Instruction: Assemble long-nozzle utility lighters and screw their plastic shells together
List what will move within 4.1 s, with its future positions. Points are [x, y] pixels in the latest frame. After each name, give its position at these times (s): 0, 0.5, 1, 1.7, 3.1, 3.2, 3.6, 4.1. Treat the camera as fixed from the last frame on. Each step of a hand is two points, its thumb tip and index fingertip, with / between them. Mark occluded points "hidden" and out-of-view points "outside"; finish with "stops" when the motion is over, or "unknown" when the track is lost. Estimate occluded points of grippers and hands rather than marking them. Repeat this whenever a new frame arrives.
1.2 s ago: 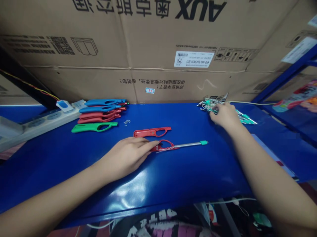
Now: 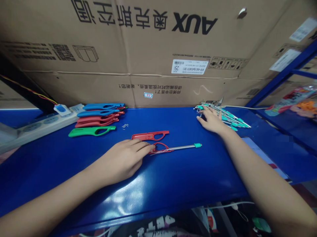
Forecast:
small teal plastic trigger piece: hidden hidden [209, 112] [206, 112] [188, 122] [185, 125] [183, 128] [182, 132]
left hand: [141, 156]/[155, 150] [142, 156]/[156, 150] [142, 156]/[155, 150] [142, 156]/[155, 150] [145, 158]/[155, 150] [146, 158]/[155, 150] [148, 157]/[156, 149] [150, 159]/[158, 153]
right hand: [197, 117]/[198, 115] [196, 117]/[197, 111] [205, 111]/[202, 110] [202, 112]/[199, 108] [189, 121]/[189, 122] [185, 126]/[184, 126] [183, 131]/[183, 128] [181, 128]/[176, 130]

